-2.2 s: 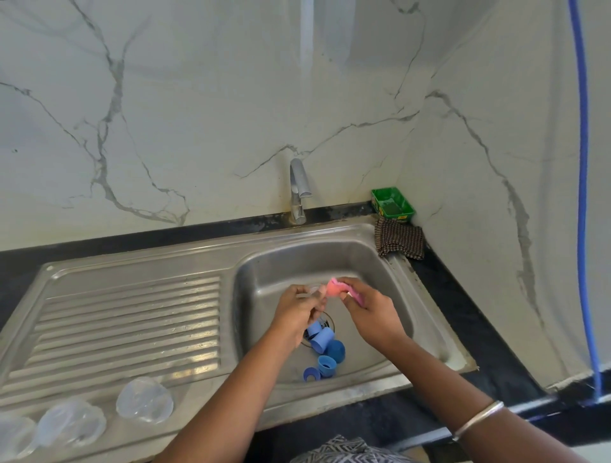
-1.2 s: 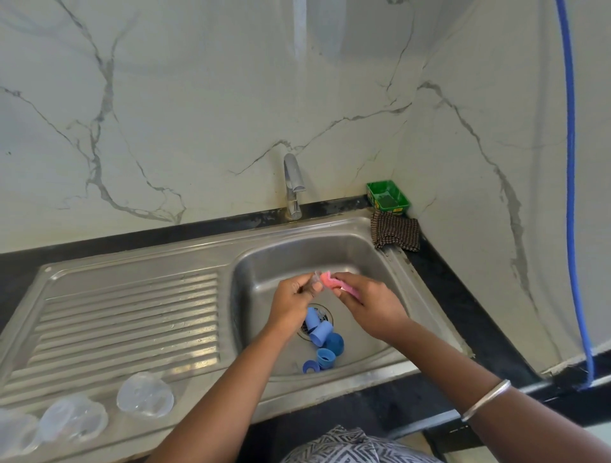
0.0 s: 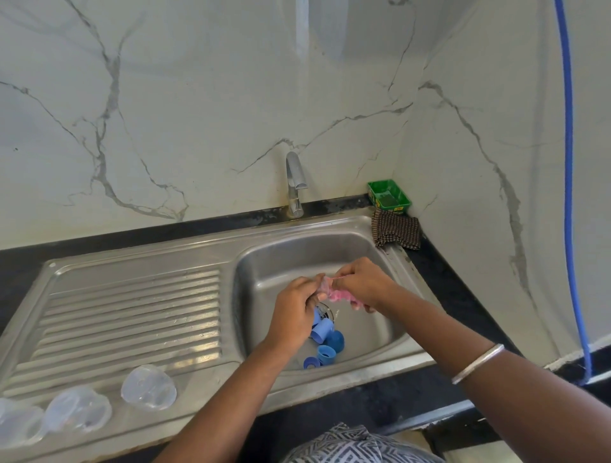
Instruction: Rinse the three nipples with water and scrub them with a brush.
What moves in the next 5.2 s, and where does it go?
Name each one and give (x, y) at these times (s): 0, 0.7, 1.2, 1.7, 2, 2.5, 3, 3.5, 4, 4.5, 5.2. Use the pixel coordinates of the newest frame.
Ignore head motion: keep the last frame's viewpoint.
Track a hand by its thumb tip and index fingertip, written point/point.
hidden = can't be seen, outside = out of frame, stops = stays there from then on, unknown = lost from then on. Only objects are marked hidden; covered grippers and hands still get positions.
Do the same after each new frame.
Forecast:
pink sponge bottle brush with white handle: (344, 296) (341, 282) (335, 278) (337, 290) (356, 285) (375, 244) (402, 218) (407, 223) stops
clear silicone bottle nipple: (323, 284) (321, 281) (312, 281) (322, 289) (328, 279) (323, 275) (339, 263) (322, 247) (306, 226) stops
left hand: (318, 290)/(324, 274) (319, 286)/(329, 281) (313, 281)/(320, 282) (319, 289)/(326, 291) (318, 283)/(326, 266) (328, 275)/(329, 267) (343, 258)/(340, 263) (331, 245)/(323, 242) (316, 230)/(307, 222) (316, 230)/(308, 219) (310, 237)/(309, 225)
right hand: (328, 280)/(331, 288) (331, 284)/(326, 290) (320, 280)/(318, 278) (325, 292)/(327, 290) (337, 282)/(333, 286) (373, 255)/(362, 247) (398, 242)/(395, 222) (334, 224)/(331, 217) (297, 197)/(289, 203) (296, 207)/(297, 214) (301, 232)/(299, 225)

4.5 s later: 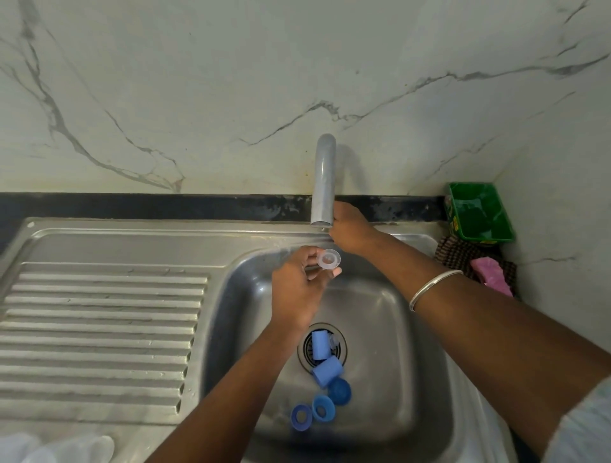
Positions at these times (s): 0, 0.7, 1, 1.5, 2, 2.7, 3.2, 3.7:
clear silicone bottle nipple: (328, 259) (328, 261) (321, 272) (315, 275) (318, 274) (329, 271) (314, 273) (323, 270)
left hand: (341, 267)/(331, 253) (331, 273)/(333, 257) (323, 272)/(333, 268) (309, 272)/(316, 272) (289, 278)/(301, 276) (325, 265)/(329, 274) (322, 278)/(309, 264) (336, 272)/(327, 259)
right hand: (323, 214)/(322, 226) (318, 265)/(318, 249) (324, 265)/(321, 264) (311, 270)/(316, 271) (317, 279)/(319, 277) (336, 265)/(333, 268) (324, 217)/(332, 211) (321, 211)/(330, 210)

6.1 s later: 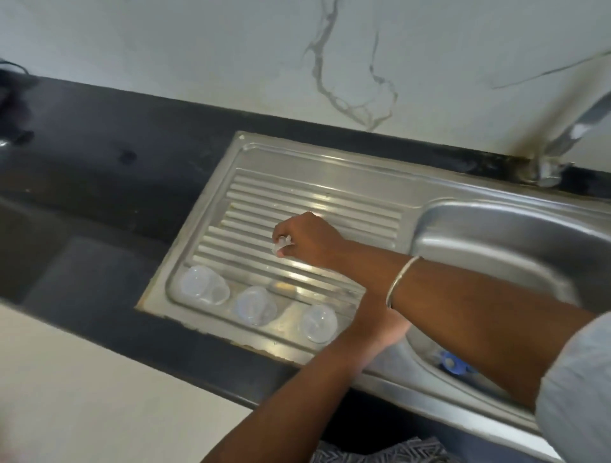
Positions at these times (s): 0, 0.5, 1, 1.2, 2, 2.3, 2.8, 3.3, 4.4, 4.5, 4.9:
clear silicone bottle nipple: (283, 245) (263, 247) stops
clear silicone bottle nipple: hidden hidden (436, 354) (436, 354) (441, 328) (443, 318) (511, 272) (548, 217) (556, 226) stops
chrome faucet handle: (549, 169) (549, 169) (549, 169) (549, 169) (549, 169) (549, 169) (549, 169) (568, 176) hidden hidden hidden
right hand: (279, 253)/(277, 243) (263, 261)/(255, 241) (426, 234)/(423, 228) (491, 292)/(490, 292) (450, 347)/(454, 351) (446, 324)/(455, 337) (519, 272)/(511, 279) (560, 170)/(545, 170) (565, 205)/(555, 207) (544, 220)/(539, 225) (553, 213)/(543, 220)

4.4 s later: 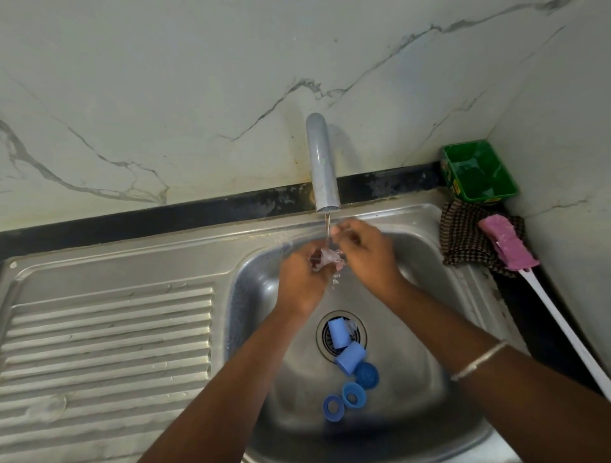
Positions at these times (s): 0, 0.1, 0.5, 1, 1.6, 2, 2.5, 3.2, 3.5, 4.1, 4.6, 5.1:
pink sponge bottle brush with white handle: (511, 245) (511, 245) (511, 245) (511, 245) (511, 245) (511, 245) (511, 245) (511, 245) (511, 245) (491, 226) (377, 329) (343, 367)
clear silicone bottle nipple: (328, 259) (325, 257) (328, 257) (330, 263) (325, 259) (329, 258) (334, 257) (338, 296) (339, 312) (366, 327) (352, 347) (312, 367)
chrome faucet handle: hidden hidden hidden hidden hidden hidden (333, 194) (320, 188) stops
left hand: (340, 264)/(337, 246) (339, 266)/(332, 247) (330, 251)/(337, 251) (317, 271)/(321, 276) (305, 264)/(318, 262) (328, 252)/(331, 256) (346, 263)/(331, 258) (314, 300)/(304, 291) (348, 307)/(337, 305) (363, 313)/(364, 320) (346, 330)/(346, 334) (314, 356)/(320, 359)
right hand: (334, 231)/(332, 233) (326, 250)/(327, 255) (332, 239)/(328, 249) (324, 274)/(327, 261) (327, 269)/(326, 257) (331, 252)/(329, 253) (316, 208)/(323, 192) (347, 220)/(342, 231) (416, 256)/(414, 264) (491, 267)/(500, 226) (389, 345)/(362, 307) (350, 379)/(316, 363)

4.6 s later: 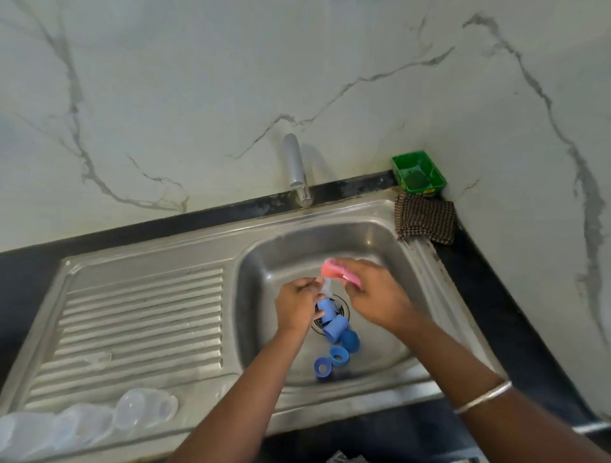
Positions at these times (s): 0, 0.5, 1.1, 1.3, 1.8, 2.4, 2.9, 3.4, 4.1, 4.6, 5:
pink sponge bottle brush with white handle: (342, 274) (316, 294) (306, 303) (311, 307) (305, 305) (315, 309) (321, 305) (322, 292) (310, 298) (306, 301) (317, 301)
clear silicone bottle nipple: (325, 287) (298, 295) (295, 302) (298, 300) (292, 297) (300, 306) (300, 302) (301, 300) (298, 298) (291, 297) (298, 289)
left hand: (321, 279)/(322, 283) (298, 297)/(302, 298) (300, 300)/(303, 311) (296, 303)/(303, 312) (296, 301)/(299, 312) (300, 300)/(306, 312) (292, 299)/(300, 303) (291, 295)/(299, 298) (302, 292)/(306, 291) (296, 294)/(299, 292) (291, 283)/(299, 282)
right hand: (350, 284)/(329, 258) (322, 303)/(296, 288) (326, 325)/(298, 311) (333, 321)/(304, 304) (324, 322)/(293, 302) (334, 337)/(305, 316) (321, 314)/(308, 293) (313, 300)/(308, 282) (298, 309)/(296, 282) (310, 310)/(292, 294) (313, 310)/(300, 286)

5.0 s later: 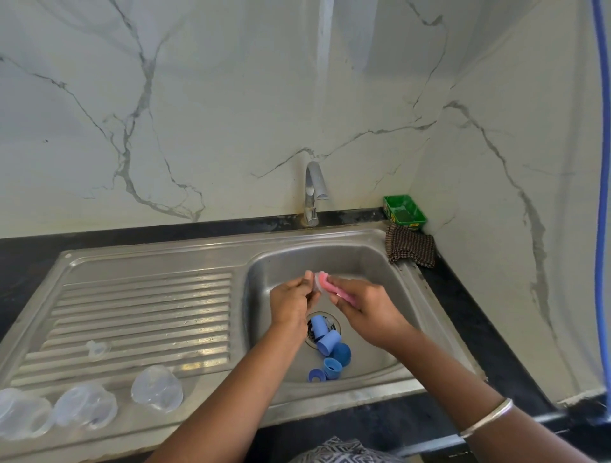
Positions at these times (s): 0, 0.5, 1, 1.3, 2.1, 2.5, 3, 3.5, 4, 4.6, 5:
pink sponge bottle brush with white handle: (336, 289) (341, 288) (340, 298) (349, 317) (350, 309) (354, 301) (363, 297) (406, 250) (421, 243) (425, 251) (425, 251)
clear silicone bottle nipple: (317, 282) (320, 282) (327, 299) (331, 309) (337, 299) (335, 304) (352, 292) (339, 314) (329, 290) (309, 250) (314, 238)
chrome faucet handle: (309, 211) (309, 211) (309, 211) (309, 211) (309, 211) (309, 211) (309, 211) (309, 211) (309, 211) (316, 215) (322, 218)
left hand: (312, 276)/(318, 276) (321, 280)/(327, 281) (328, 295)/(330, 292) (334, 309)/(332, 299) (336, 299)/(334, 290) (332, 300)/(335, 298) (348, 293)/(350, 284) (340, 317)/(347, 306) (331, 285)/(328, 288) (315, 251)/(310, 254) (320, 241)/(313, 234)
right hand: (333, 296)/(323, 275) (336, 292)/(324, 282) (334, 298)/(333, 299) (340, 309)/(337, 319) (342, 298)/(335, 303) (346, 302)/(338, 299) (355, 289)/(354, 296) (410, 268)/(403, 249) (413, 260)/(413, 243) (321, 210)/(317, 205) (309, 211)/(307, 215)

